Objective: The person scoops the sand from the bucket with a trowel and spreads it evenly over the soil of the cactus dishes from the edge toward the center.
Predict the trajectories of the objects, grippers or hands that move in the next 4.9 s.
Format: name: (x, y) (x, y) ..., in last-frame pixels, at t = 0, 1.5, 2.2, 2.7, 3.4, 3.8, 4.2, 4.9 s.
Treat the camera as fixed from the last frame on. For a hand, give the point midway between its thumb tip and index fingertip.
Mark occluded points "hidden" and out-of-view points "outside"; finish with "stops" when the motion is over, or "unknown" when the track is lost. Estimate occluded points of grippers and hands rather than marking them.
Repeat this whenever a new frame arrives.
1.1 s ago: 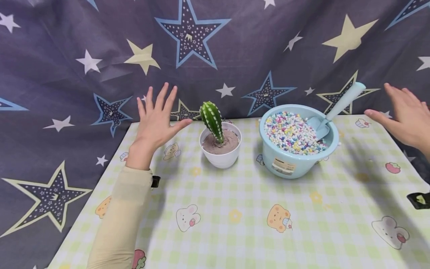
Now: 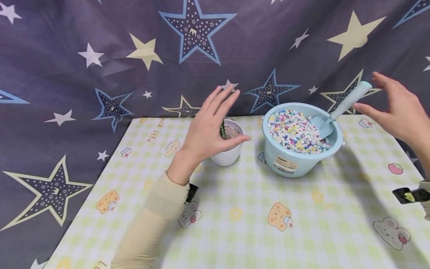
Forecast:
light blue plastic trowel: (338, 111) (339, 112) (349, 104) (353, 114) (358, 128) (351, 134) (344, 139) (332, 134)
left hand: (238, 116) (267, 133) stops
right hand: (358, 87) (350, 87) (364, 77) unknown

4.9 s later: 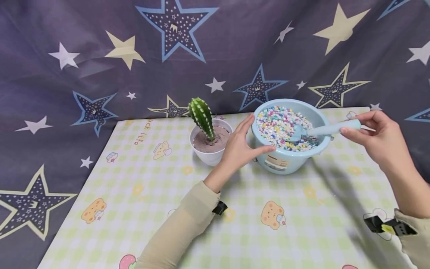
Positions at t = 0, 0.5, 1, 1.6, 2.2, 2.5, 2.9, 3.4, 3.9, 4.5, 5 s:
light blue plastic trowel: (321, 130) (317, 122) (319, 125) (325, 126) stops
right hand: (339, 126) (334, 113) (328, 117) (341, 116) (343, 119) (343, 119) (344, 120) (343, 121) (345, 121) (349, 121) (349, 120)

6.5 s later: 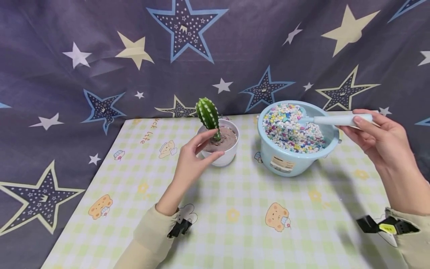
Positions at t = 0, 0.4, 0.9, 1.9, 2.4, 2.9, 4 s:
light blue plastic trowel: (320, 120) (318, 120) (312, 118) (285, 113) (273, 119) (267, 121) (259, 124)
left hand: (215, 141) (203, 139) (198, 137) (203, 140) (200, 142) (200, 142) (204, 142)
right hand: (347, 117) (344, 116) (336, 114) (309, 107) (295, 109) (285, 110) (277, 111)

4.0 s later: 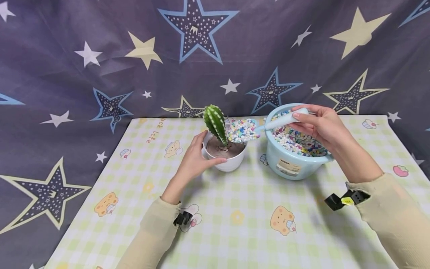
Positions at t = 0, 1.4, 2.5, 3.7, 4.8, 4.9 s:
right hand: (286, 113) (282, 111) (279, 112) (277, 112) stops

